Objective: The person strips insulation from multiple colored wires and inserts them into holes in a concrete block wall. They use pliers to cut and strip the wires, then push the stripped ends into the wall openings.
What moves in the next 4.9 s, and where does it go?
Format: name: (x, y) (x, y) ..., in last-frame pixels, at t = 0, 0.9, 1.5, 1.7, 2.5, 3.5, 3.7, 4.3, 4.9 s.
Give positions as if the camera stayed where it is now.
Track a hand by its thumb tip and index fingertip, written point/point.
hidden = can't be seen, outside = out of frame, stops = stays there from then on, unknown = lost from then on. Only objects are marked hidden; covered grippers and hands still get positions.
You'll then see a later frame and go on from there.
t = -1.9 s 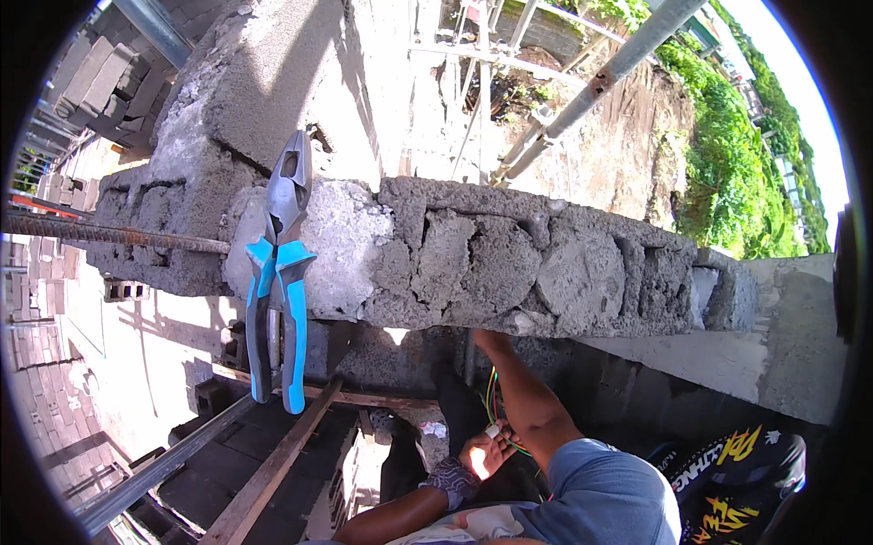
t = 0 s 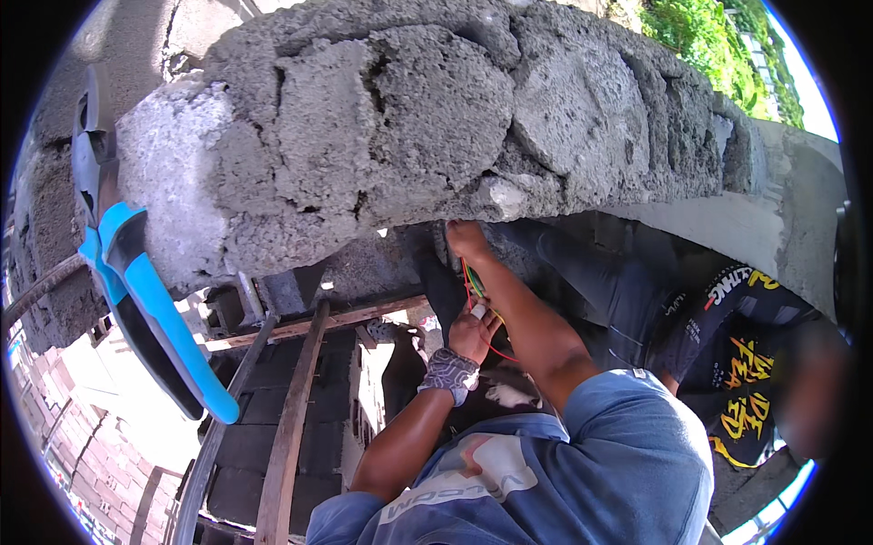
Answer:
bundle of red, yellow and green wires: (473, 289) (473, 287) (461, 271) (461, 272) (468, 264) (467, 284) (486, 294) (464, 281) (485, 284)
left hand: (477, 301)/(481, 294) (480, 311)/(487, 311) (461, 283)/(470, 284) (448, 262)/(456, 264) (440, 239)/(445, 239) (474, 303)/(491, 308) (505, 320)/(520, 339) (489, 320)/(495, 326) (496, 322)/(507, 325)
right hand: (443, 214)/(442, 208) (448, 206)/(445, 200) (455, 217)/(445, 213) (497, 267)/(483, 286) (503, 250)/(506, 267) (432, 189)/(437, 185) (454, 193)/(454, 187) (435, 191)/(433, 185) (440, 199)/(437, 195)

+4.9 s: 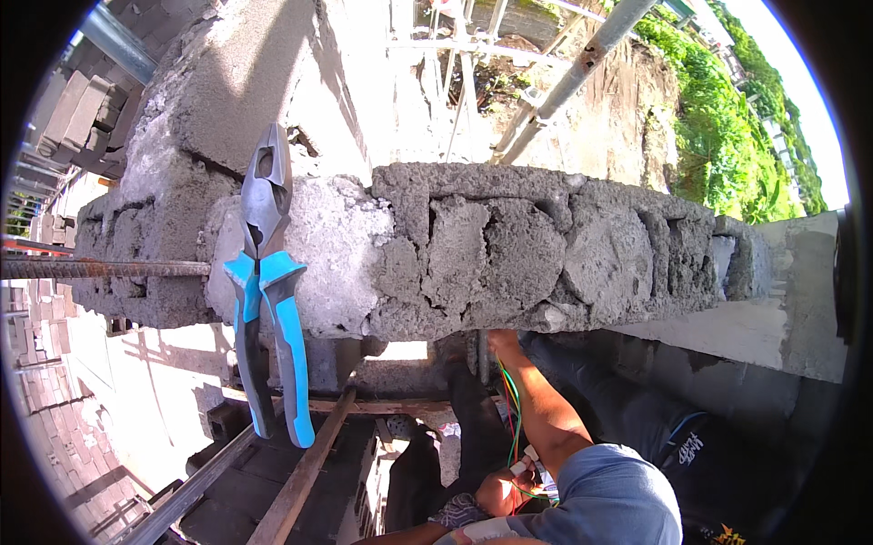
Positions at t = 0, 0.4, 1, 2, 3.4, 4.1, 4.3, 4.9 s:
bundle of red, yellow and green wires: (514, 420) (505, 413) (507, 421) (504, 432) (488, 424) (492, 406) (475, 417) (483, 405)
left hand: (519, 460)/(528, 463) (519, 462)/(531, 458) (526, 468)/(533, 460) (518, 493)/(523, 483) (433, 439)/(444, 438) (456, 478)/(469, 479) (479, 484)/(481, 468) (482, 417)/(491, 419)
right hand: (486, 328)/(483, 322) (479, 324)/(479, 318) (485, 324)/(482, 325) (475, 318)/(471, 325) (509, 435)/(511, 435) (495, 331)/(508, 329) (468, 329)/(462, 330) (485, 324)/(478, 331)

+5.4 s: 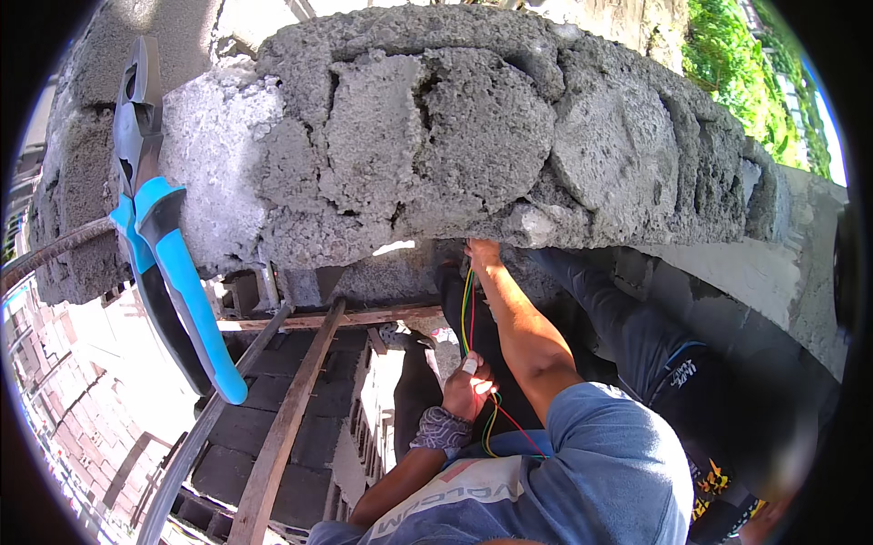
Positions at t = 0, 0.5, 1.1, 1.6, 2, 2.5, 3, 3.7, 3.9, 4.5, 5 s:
bundle of red, yellow and green wires: (468, 327) (479, 331) (478, 327) (473, 320) (479, 320) (499, 346) (498, 352) (491, 338) (495, 347) (492, 339) (468, 314)
left hand: (470, 353)/(479, 363) (488, 363)/(496, 359) (495, 365)/(504, 359) (490, 360)/(497, 351) (498, 350)/(503, 348) (502, 389)/(510, 380) (500, 381)/(512, 375) (493, 376)/(500, 365) (503, 378)/(508, 370) (495, 378)/(506, 364) (473, 335)/(477, 330)
right hand: (472, 230)/(474, 226) (469, 223)/(470, 218) (466, 213)/(466, 206) (459, 206)/(459, 198) (468, 222)/(467, 213) (482, 240)/(480, 231) (478, 242)/(475, 231) (466, 219)/(462, 208) (468, 211)/(465, 202) (463, 215)/(458, 208) (459, 208)/(455, 203)

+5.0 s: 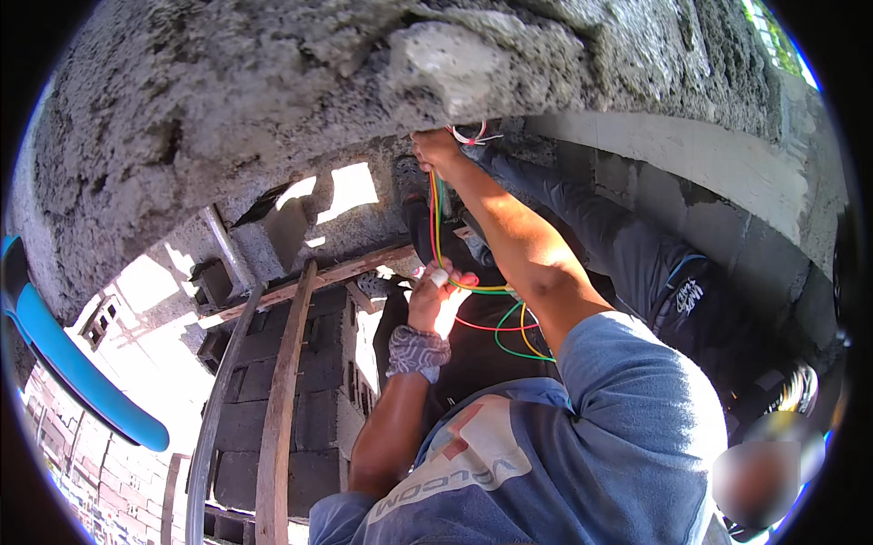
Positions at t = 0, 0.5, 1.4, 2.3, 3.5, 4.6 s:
bundle of red, yellow and green wires: (438, 252) (435, 246) (482, 247) (544, 289) (481, 329) (447, 262)
left hand: (446, 275)/(451, 269) (431, 244)/(428, 229) (412, 162)/(425, 160) (464, 210)/(456, 198) (432, 146)/(432, 152) (446, 293)/(451, 298)
right hand: (407, 138)/(402, 133) (447, 233)/(449, 227) (479, 301)/(471, 294) (474, 259)/(488, 252) (510, 457)/(529, 442) (424, 152)/(416, 167)

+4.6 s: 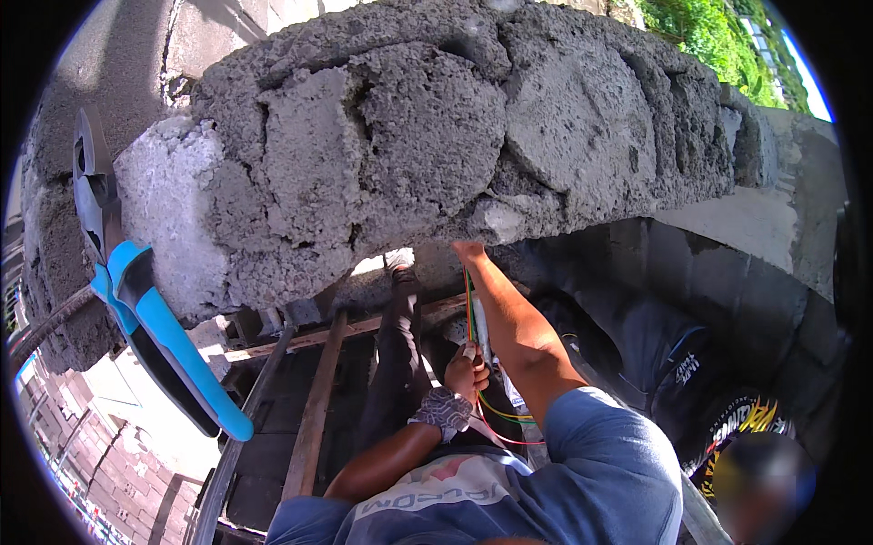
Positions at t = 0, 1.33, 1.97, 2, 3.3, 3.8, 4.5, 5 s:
bundle of red, yellow and green wires: (471, 320) (471, 336) (481, 324) (480, 323) (492, 338) (492, 326) (491, 330) (493, 339)
left hand: (470, 347)/(474, 351) (488, 375)/(494, 369) (522, 388)/(523, 392) (522, 389)/(523, 393) (512, 374)/(519, 367) (511, 382)/(514, 370) (511, 384)/(512, 391) (515, 392)/(516, 399)
right hand: (452, 220)/(445, 234) (450, 222)/(445, 230) (454, 209)/(450, 215) (454, 209)/(450, 214) (448, 220)/(448, 217) (445, 214)/(451, 207) (454, 227)/(455, 219) (451, 209)/(450, 197)

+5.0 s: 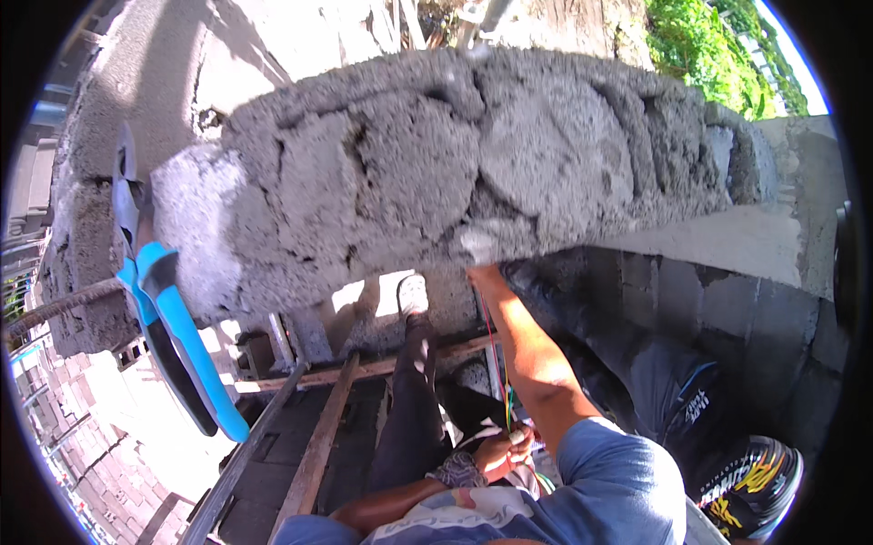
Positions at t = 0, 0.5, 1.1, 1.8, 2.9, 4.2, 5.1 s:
bundle of red, yellow and green wires: (502, 381) (500, 385) (502, 407) (495, 393) (499, 380) (517, 398) (512, 408)
left hand: (523, 433)/(523, 440) (525, 436)/(526, 444) (517, 427)/(520, 430) (532, 443)/(533, 443) (514, 417)/(521, 417) (541, 434)/(546, 435) (542, 452)/(531, 464)
right hand: (463, 255)/(463, 243) (460, 262)/(458, 243) (450, 250)/(451, 236) (466, 264)/(466, 252) (476, 268)/(475, 258) (477, 268)/(475, 259) (466, 293)/(466, 277)

